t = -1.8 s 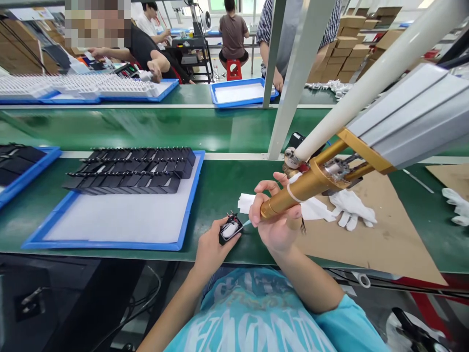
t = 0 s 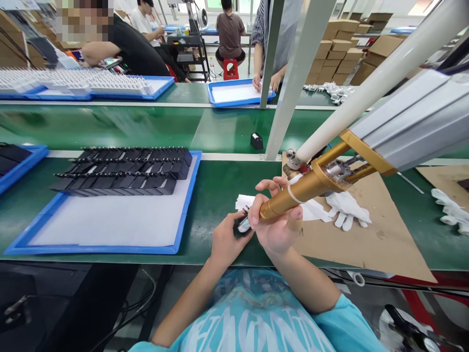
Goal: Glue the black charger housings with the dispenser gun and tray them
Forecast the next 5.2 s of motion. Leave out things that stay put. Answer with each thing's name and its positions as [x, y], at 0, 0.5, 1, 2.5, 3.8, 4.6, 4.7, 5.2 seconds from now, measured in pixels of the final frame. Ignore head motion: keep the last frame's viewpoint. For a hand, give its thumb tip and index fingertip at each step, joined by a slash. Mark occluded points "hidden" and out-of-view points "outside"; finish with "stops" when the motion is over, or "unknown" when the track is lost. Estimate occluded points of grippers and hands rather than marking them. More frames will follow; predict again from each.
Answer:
gold glue dispenser gun: [309, 186] [323, 180] [332, 179] [330, 159] [336, 128] stops
black charger housing: [243, 226] [239, 206] [241, 181] [216, 179] [183, 180] [262, 218] [284, 246] [374, 265]
black charger housing: [256, 142] [256, 142] [256, 142] [256, 142] [190, 136] [230, 182] stops
left hand: [250, 228]/[244, 217] [244, 212]/[237, 201] [228, 186]/[237, 191] [213, 182]/[230, 185] [208, 183]/[218, 186] [262, 220]/[255, 197] [276, 230]/[271, 206] [302, 251]/[304, 234]
right hand: [299, 206]/[275, 183] [317, 198]/[299, 180] [323, 198]/[303, 180] [305, 175]/[318, 163] [193, 143]/[188, 131] [269, 245]/[263, 217] [273, 250]/[270, 226] [356, 266]/[362, 256]

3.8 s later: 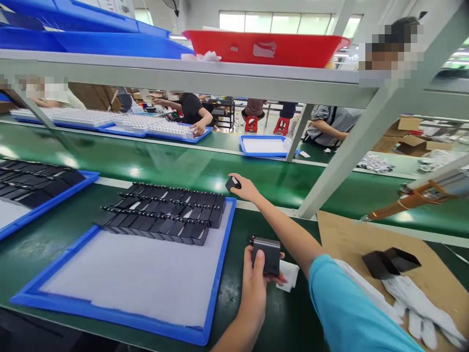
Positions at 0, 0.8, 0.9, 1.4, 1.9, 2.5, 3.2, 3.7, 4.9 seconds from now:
black charger housing: [265, 256] [312, 301] outside outside outside outside outside outside [386, 344]
black charger housing: [232, 184] [270, 240] stops
left hand: [260, 246]/[263, 247] [325, 311]/[306, 270] [352, 337]/[328, 288] outside/[373, 340] outside outside outside outside [380, 332]/[368, 311]
right hand: [232, 189]/[229, 177] outside/[333, 311] outside/[346, 330] outside outside outside outside outside outside/[412, 344]

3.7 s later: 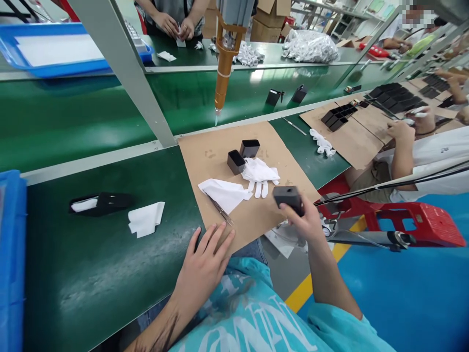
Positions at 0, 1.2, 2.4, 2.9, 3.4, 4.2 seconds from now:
black charger housing: [288, 199] [220, 221] [227, 225] [235, 224] [237, 220] [216, 213]
circuit board with black plug cap: hidden hidden [247, 225] [253, 220] [253, 219] [280, 193]
left hand: [227, 250]/[235, 232] [214, 217]/[216, 204] [226, 231]/[228, 217] [235, 234]/[240, 223] [234, 226]/[234, 210] [215, 207]/[213, 199]
right hand: [280, 205]/[281, 198] [226, 239]/[231, 210] [244, 235]/[251, 221] [252, 224]/[246, 220] [263, 215]/[258, 219] [289, 189]/[288, 185]

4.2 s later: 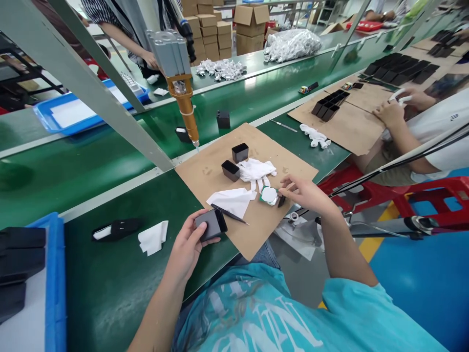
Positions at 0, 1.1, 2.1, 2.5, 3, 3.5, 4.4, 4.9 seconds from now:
black charger housing: [210, 225] [195, 238] [197, 237] [199, 236] [186, 231] [204, 244] stops
black charger housing: [224, 120] [197, 131] [114, 188] [127, 193] [143, 199] stops
black charger housing: [183, 134] [183, 134] [183, 134] [150, 160] [153, 186] [140, 190] stops
circuit board with black plug cap: [271, 197] [261, 200] hidden hidden hidden [267, 199] [267, 197] [254, 203]
left hand: [207, 220]/[207, 212] [198, 225]/[203, 223] [200, 226]/[205, 225] [200, 225]/[207, 222] [182, 214]/[196, 214] [202, 225]/[211, 233] [202, 224]/[212, 231] [200, 225]/[209, 229]
right hand: [281, 190]/[281, 186] [198, 129]/[197, 123] [112, 199]/[118, 184] [109, 172]/[111, 164] [135, 219]/[110, 198] [270, 206]/[270, 182] [263, 201]/[270, 188] [272, 197]/[254, 191]

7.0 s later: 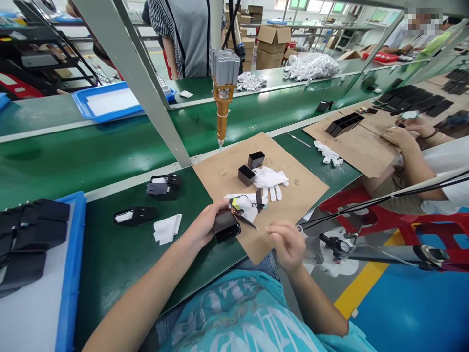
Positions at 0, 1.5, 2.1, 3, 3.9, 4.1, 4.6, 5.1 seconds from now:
black charger housing: [226, 225] [220, 229] [224, 192] [220, 194] [220, 194] [220, 194] [220, 194] [224, 194]
circuit board with black plug cap: [245, 204] [249, 209] [275, 190] [262, 200] [263, 238] [264, 239] [261, 239] [275, 223]
left hand: [231, 198]/[235, 209] [229, 205]/[231, 220] [224, 177]/[229, 176] [257, 216]/[242, 193] [245, 232]/[253, 223] [246, 231]/[250, 226] [245, 234]/[247, 226] [229, 204]/[232, 194]
right hand: [268, 231]/[263, 225] [260, 212]/[254, 197] [278, 193]/[276, 182] [267, 204]/[266, 188] [275, 264]/[259, 220] [273, 263]/[262, 227] [269, 258]/[263, 232] [274, 238]/[278, 211]

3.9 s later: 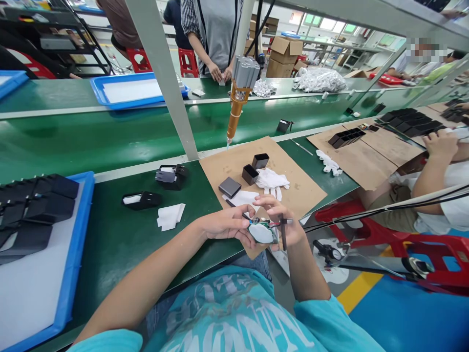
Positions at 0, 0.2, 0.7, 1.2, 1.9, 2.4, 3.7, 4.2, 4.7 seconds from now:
black charger housing: [229, 187] [229, 187] [229, 187] [230, 187] [228, 207] [226, 216] stops
circuit board with black plug cap: [264, 232] [264, 232] [261, 233] [275, 220] [257, 218] [239, 221] stops
left hand: [249, 223]/[255, 218] [250, 222]/[252, 220] [247, 225]/[249, 220] [232, 199]/[236, 190] [229, 221]/[228, 196] [226, 227]/[231, 202] [226, 230]/[236, 206] stops
right hand: [272, 257]/[261, 215] [271, 256]/[263, 222] [267, 252]/[264, 226] [272, 234]/[279, 209] [254, 237]/[264, 204] [236, 240]/[246, 207] [239, 235]/[246, 212] stops

